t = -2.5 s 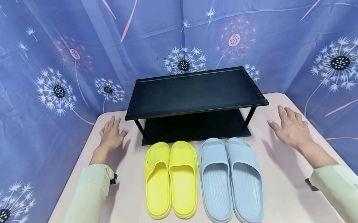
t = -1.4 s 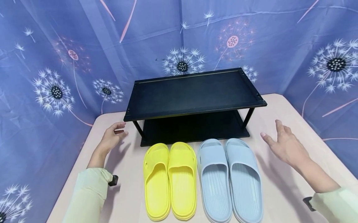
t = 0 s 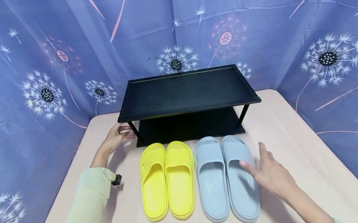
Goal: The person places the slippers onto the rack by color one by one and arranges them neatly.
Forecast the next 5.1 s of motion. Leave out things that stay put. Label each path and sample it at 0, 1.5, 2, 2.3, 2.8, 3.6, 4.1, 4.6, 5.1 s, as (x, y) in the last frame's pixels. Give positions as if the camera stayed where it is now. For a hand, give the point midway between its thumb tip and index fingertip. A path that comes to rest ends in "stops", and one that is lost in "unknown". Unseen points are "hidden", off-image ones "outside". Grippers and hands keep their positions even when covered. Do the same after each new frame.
light blue slipper: (241, 177) (241, 177) (241, 177) (241, 177) (241, 176) (243, 175) (245, 175) (249, 173) (253, 168)
right hand: (254, 152) (248, 181) (247, 185) (246, 185) (249, 184) (251, 182) (254, 182) (259, 181) (264, 179)

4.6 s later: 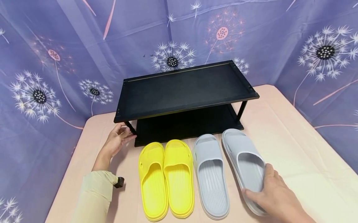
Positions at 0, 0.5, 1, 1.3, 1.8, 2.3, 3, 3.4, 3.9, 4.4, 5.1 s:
light blue slipper: (248, 170) (252, 166) (257, 160) (258, 157) (257, 146) (255, 133) (245, 117) (241, 114) (240, 107) (237, 96) (229, 85)
right hand: (258, 178) (263, 176) (267, 172) (269, 169) (267, 158) (265, 146) (256, 130) (255, 127) (255, 119) (249, 105) (243, 90)

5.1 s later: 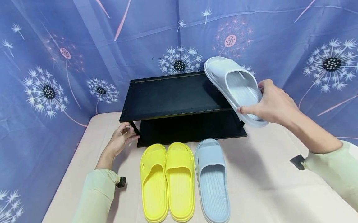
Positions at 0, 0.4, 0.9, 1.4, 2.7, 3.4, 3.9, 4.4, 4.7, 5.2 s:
light blue slipper: (237, 90) (232, 87) (229, 86) stops
right hand: (250, 96) (244, 89) (239, 89) (238, 89) (236, 90) (240, 119) (236, 143) (230, 165) (229, 174) (226, 184)

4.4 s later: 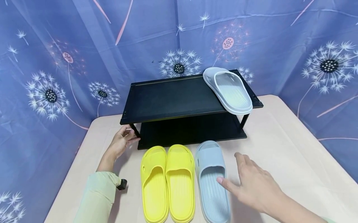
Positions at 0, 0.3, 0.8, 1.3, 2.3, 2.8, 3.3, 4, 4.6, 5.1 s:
light blue slipper: (213, 181) (213, 181) (213, 181) (213, 181) (211, 181) (208, 181) (206, 180) (206, 180) (205, 178) (209, 171)
right hand: (230, 166) (228, 175) (226, 186) (223, 191) (219, 196) (216, 196) (213, 195) (213, 196) (214, 196) (222, 189)

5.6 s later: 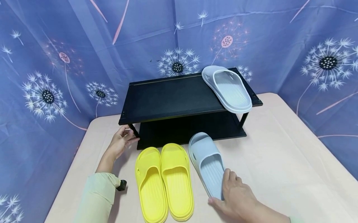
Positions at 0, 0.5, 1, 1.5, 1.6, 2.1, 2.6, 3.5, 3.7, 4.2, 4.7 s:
light blue slipper: (210, 170) (212, 169) (215, 168) (219, 164) (220, 163) (224, 158) (225, 154) (228, 140) (226, 134) (221, 126) (215, 116)
right hand: (220, 187) (227, 184) (232, 182) (239, 179) (240, 178) (245, 174) (249, 173) (249, 159) (247, 153) (239, 142) (233, 128)

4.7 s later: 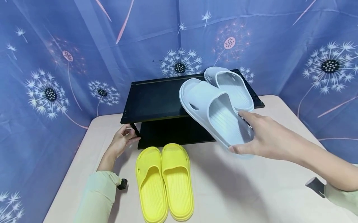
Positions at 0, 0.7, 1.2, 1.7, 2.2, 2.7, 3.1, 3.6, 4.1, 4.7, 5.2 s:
light blue slipper: (218, 116) (213, 103) (205, 97) (200, 93) (197, 93) (195, 95) stops
right hand: (235, 128) (227, 115) (218, 106) (211, 103) (207, 103) (203, 107) (199, 107) (198, 107) (200, 98) (207, 101) (211, 117)

